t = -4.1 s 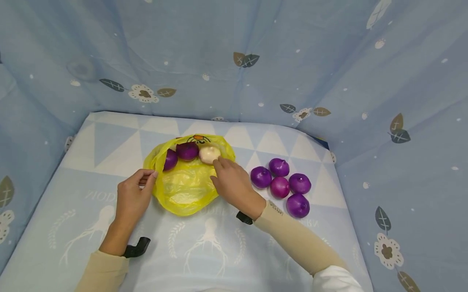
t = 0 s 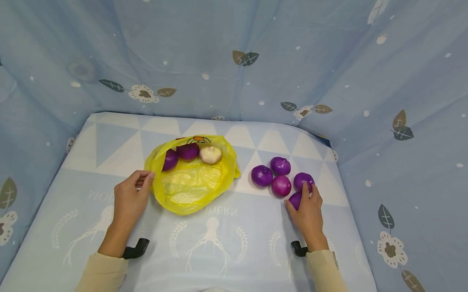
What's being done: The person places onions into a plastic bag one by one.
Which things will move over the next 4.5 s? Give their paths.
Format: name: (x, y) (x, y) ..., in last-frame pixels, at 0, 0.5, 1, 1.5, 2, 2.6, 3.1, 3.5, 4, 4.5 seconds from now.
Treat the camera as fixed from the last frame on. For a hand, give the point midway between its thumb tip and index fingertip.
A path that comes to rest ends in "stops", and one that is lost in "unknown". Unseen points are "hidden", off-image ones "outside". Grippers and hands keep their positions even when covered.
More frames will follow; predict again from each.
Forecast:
purple onion: (297, 202) (296, 203) (295, 205) (296, 205) (293, 206) (284, 199) (271, 189) (259, 183) (237, 175) (208, 171)
right hand: (294, 193) (293, 196) (292, 203) (294, 204) (292, 205) (283, 198) (269, 190) (257, 184) (235, 177) (206, 172)

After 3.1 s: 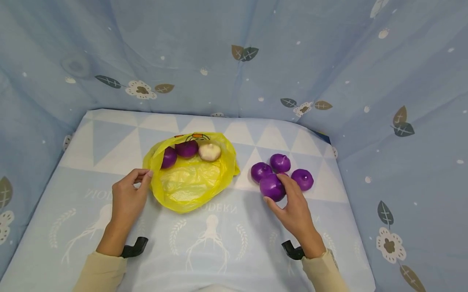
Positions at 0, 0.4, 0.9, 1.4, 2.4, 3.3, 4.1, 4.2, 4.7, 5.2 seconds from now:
purple onion: (272, 187) (259, 181) (238, 174) (208, 169) (177, 173) (169, 177) stops
right hand: (269, 188) (257, 182) (235, 175) (205, 171) (176, 173) (168, 177) (165, 178) (165, 178) (170, 175) (197, 177)

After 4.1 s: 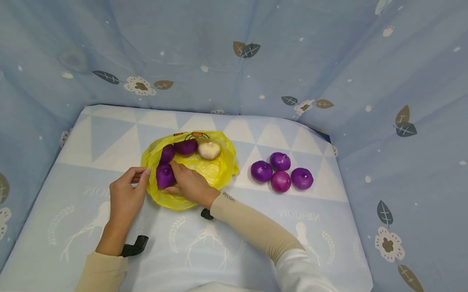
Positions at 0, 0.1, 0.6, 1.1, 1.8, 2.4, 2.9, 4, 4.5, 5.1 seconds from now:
right hand: (164, 176) (164, 176) (169, 173) (197, 176) (236, 181) (280, 170) (298, 175) (301, 179) (302, 178) (305, 177)

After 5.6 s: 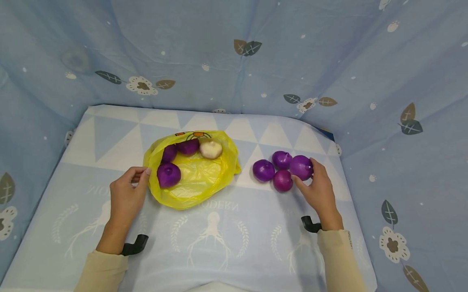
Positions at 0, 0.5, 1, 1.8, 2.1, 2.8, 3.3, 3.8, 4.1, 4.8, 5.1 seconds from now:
purple onion: (301, 168) (275, 160) (224, 161) (191, 164) stops
right hand: (300, 169) (274, 162) (222, 163) (190, 164) (190, 165) (190, 165) (192, 165) (210, 170) (225, 170) (273, 174) (279, 179)

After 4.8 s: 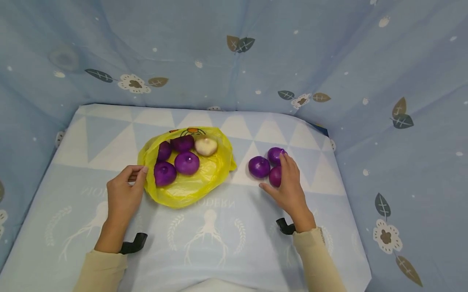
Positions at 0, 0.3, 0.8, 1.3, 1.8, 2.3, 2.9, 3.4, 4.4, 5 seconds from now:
magenta onion: (277, 177) (277, 177) (279, 177) (279, 177) (280, 180) (281, 177) (256, 166) (226, 160) (210, 165) (209, 165)
right hand: (268, 171) (275, 175) (279, 177) (279, 178) (280, 181) (280, 178) (257, 169) (224, 163) (208, 166) (207, 164)

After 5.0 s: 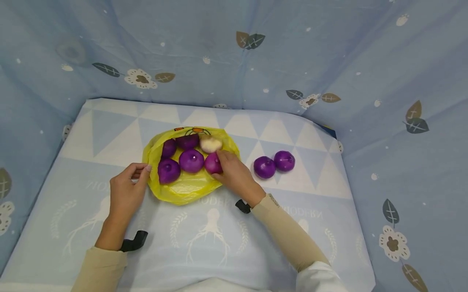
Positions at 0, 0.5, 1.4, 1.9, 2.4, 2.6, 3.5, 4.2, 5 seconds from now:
purple onion: (284, 161) (284, 161) (284, 161) (283, 161) (284, 160) (284, 161) (285, 164) (283, 160) (251, 164)
right hand: (212, 163) (233, 162) (284, 160) (283, 161) (281, 160) (281, 160) (283, 163) (280, 160) (248, 166)

